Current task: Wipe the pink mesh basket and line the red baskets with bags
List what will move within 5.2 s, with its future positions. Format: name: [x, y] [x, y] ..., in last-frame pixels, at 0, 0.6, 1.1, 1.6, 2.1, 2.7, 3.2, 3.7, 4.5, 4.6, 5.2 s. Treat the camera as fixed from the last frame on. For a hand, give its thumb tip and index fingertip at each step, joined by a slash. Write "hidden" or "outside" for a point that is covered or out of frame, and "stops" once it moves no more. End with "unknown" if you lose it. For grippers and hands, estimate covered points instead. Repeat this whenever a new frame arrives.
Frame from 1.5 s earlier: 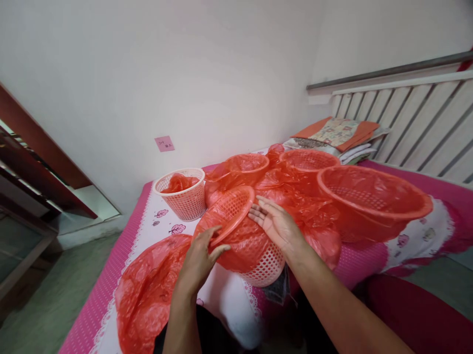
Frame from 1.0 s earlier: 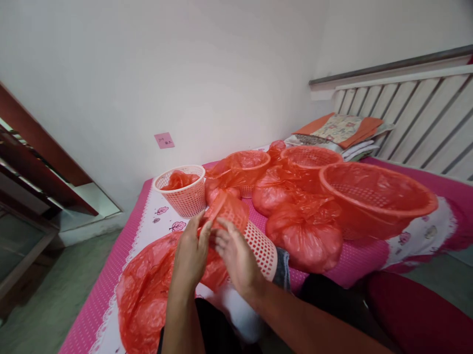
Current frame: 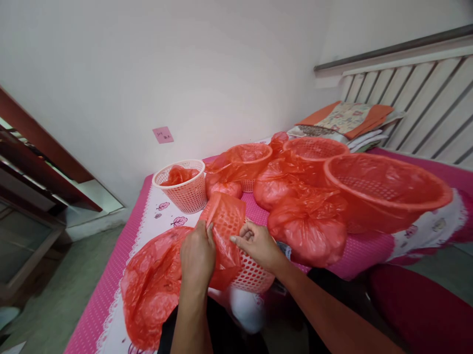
red plastic liner bag: [222, 238] [224, 239] [226, 239] [229, 239] stops
left hand: [209, 225]/[210, 233] [211, 226]/[211, 231] [213, 225]/[212, 231] [214, 226]/[214, 231] [218, 226]/[217, 231] [218, 225]/[218, 231] [217, 226]/[215, 231] [215, 226]/[215, 232] [221, 228]/[222, 231] [222, 228]/[223, 232] [226, 231]/[229, 240]
right hand: [231, 237]/[241, 241] [237, 239]/[248, 246] [241, 229]/[245, 232] [255, 221]/[255, 226] [257, 217]/[262, 226] [263, 210]/[264, 220] [241, 265]/[247, 270] [251, 254]/[256, 263] [272, 206]/[266, 203] [266, 208]/[257, 206] [261, 203]/[257, 198]

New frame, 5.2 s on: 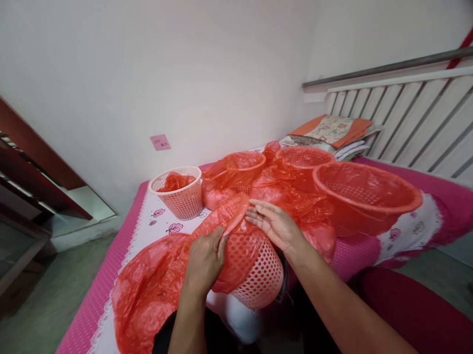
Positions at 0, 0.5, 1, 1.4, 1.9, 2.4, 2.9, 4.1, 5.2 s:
pink mesh basket: [241, 253] [238, 241] [234, 219] [231, 225] [233, 225] [234, 218] stops
red plastic liner bag: [228, 240] [224, 233] [221, 216] [217, 223] [219, 224] [221, 220] [222, 219] stops
left hand: [223, 235]/[225, 243] [215, 236]/[214, 247] [207, 226]/[207, 222] [215, 225]/[214, 239] [212, 219]/[212, 229] [217, 212]/[216, 219] [220, 214]/[217, 221] [221, 216]/[217, 222] [224, 218]/[221, 219]
right hand: [255, 207]/[252, 203] [233, 206]/[239, 203] [219, 242]/[220, 243] [214, 261]/[212, 262] [225, 261]/[224, 262] [238, 230]/[239, 233] unknown

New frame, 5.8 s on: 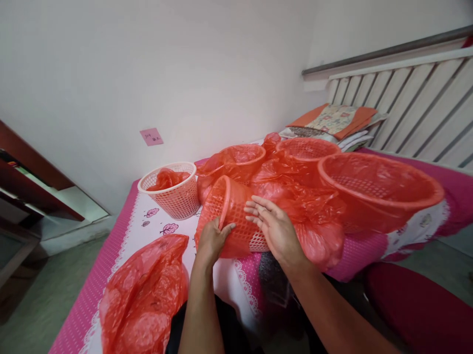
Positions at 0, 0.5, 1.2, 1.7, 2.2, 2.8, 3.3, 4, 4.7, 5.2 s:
left hand: [234, 223]/[230, 228] [243, 225]/[239, 231] [222, 233]/[220, 219] [223, 221]/[217, 220] [207, 217]/[210, 217] [207, 217]/[209, 216] [213, 216]/[214, 214] stops
right hand: [256, 206]/[253, 199] [249, 207]/[245, 199] [226, 229]/[230, 215] [207, 260]/[209, 251] [238, 241]/[237, 241] [242, 232]/[243, 233] [239, 220]/[241, 221] [249, 215]/[249, 216] [253, 216]/[251, 215] [254, 219]/[253, 220]

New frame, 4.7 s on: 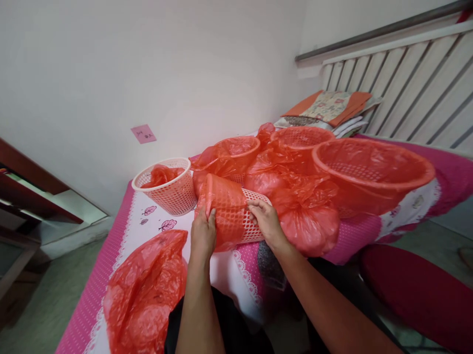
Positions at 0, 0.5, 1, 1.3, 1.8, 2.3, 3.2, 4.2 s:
pink mesh basket: [232, 210] [232, 211] [233, 211] [233, 211] [237, 208] [239, 209] [235, 220] [236, 218]
red plastic liner bag: [222, 211] [221, 212] [222, 212] [223, 211] [226, 207] [226, 209] [219, 222] [221, 221]
right hand: [248, 206]/[246, 206] [249, 210]/[248, 210] [248, 210]/[247, 213] [250, 202]/[251, 199] [239, 203]/[238, 193] [226, 217]/[230, 202] [242, 217]/[241, 218] [235, 234]/[237, 236]

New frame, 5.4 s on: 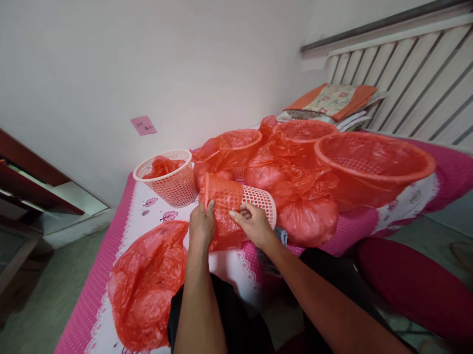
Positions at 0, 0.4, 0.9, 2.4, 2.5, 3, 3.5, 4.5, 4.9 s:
pink mesh basket: [238, 208] [237, 209] [239, 207] [240, 208] [240, 208] [241, 203] [238, 200] [231, 203] [228, 209]
red plastic liner bag: [223, 209] [223, 210] [225, 207] [226, 208] [226, 208] [229, 202] [228, 199] [217, 203] [213, 208]
left hand: [211, 201]/[215, 209] [211, 200]/[214, 209] [213, 201]/[217, 206] [215, 201]/[217, 206] [214, 201]/[217, 207] [227, 202]/[228, 203] [242, 209]/[243, 213] [219, 204]/[214, 204] [203, 203]/[204, 206]
right hand: [233, 211]/[240, 217] [242, 208]/[244, 215] [245, 204]/[246, 212] [236, 222]/[248, 227] [240, 223]/[251, 229] [257, 188]/[254, 184] [256, 185]/[251, 177] [206, 229]/[210, 224] [207, 245]/[202, 237]

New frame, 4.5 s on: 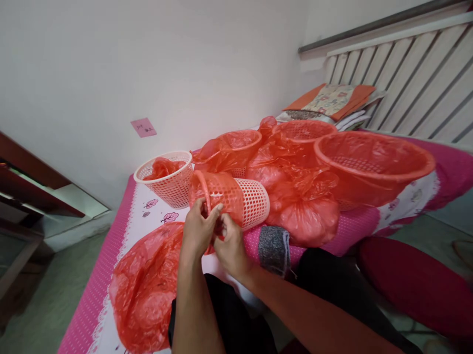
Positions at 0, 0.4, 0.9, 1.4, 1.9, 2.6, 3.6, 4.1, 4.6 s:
pink mesh basket: [231, 204] [229, 209] [231, 210] [231, 209] [232, 207] [237, 206] [240, 199] [241, 195] [240, 199]
red plastic liner bag: [218, 204] [214, 209] [217, 213] [219, 212] [223, 208] [222, 205] [226, 198] [228, 194] [229, 198]
left hand: [220, 204]/[215, 205] [203, 203]/[205, 207] [205, 202]/[206, 203] [204, 202]/[206, 205] [213, 202]/[214, 208] [222, 204]/[223, 198] [227, 196]/[227, 197] [228, 192]/[229, 199] [224, 191]/[225, 200]
right hand: [207, 230]/[211, 225] [209, 246]/[203, 238] [231, 211]/[233, 210] [242, 208]/[241, 212] [248, 199]/[246, 193] [226, 194]/[221, 185] [233, 192]/[226, 192] [237, 183]/[234, 189] [253, 192]/[253, 205]

